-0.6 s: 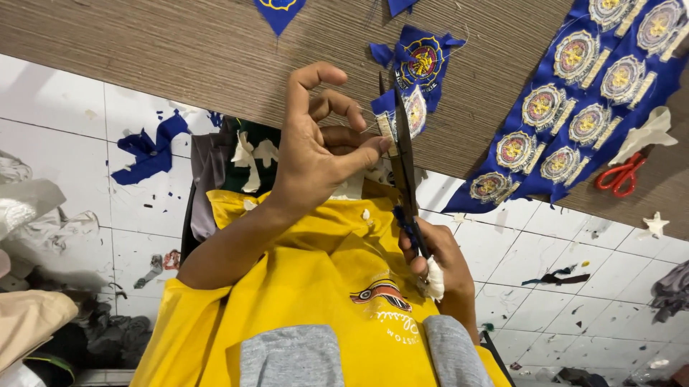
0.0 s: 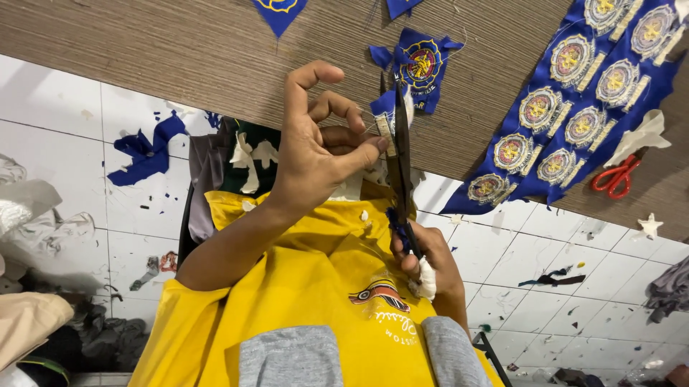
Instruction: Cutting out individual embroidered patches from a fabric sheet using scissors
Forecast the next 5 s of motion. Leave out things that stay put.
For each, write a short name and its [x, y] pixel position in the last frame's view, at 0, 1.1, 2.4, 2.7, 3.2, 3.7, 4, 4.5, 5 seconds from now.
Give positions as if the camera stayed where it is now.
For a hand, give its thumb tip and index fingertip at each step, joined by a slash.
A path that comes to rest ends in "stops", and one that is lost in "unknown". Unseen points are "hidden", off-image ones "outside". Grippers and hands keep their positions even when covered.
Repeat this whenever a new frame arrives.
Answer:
large black scissors: [403, 185] [400, 191] [414, 188] [419, 187] [419, 193] [419, 191] [418, 191] [417, 190] [413, 183]
blue fabric piece with one white-backed embroidered patch: [394, 116] [392, 120] [398, 106] [396, 102] [398, 119] [404, 123] [405, 124] [402, 122] [399, 102]
left hand: [382, 144]/[340, 84] [385, 151]/[344, 82] [392, 134]/[387, 98] [387, 144]/[378, 128] [371, 154]/[362, 164] [369, 153]/[356, 162] [367, 154]/[352, 159] [368, 150]/[354, 158] [390, 143]/[377, 163]
right hand: [410, 263]/[397, 251] [428, 268]/[395, 248] [432, 280]/[405, 246] [445, 274]/[414, 246] [450, 285]/[425, 249] [453, 284]/[429, 248] [452, 283]/[429, 247] [446, 280]/[429, 246] [428, 272]/[399, 239]

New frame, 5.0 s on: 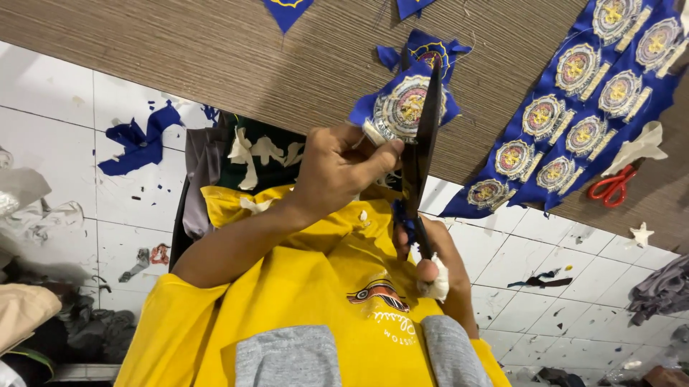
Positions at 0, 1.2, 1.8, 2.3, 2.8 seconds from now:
blue fabric piece with one white-backed embroidered patch: [406, 105] [404, 128] [402, 127] [399, 138] [400, 136]
left hand: [395, 147]/[381, 166] [409, 150]/[387, 144] [413, 143]/[402, 124] [418, 146]/[404, 137] [412, 144]/[409, 128]

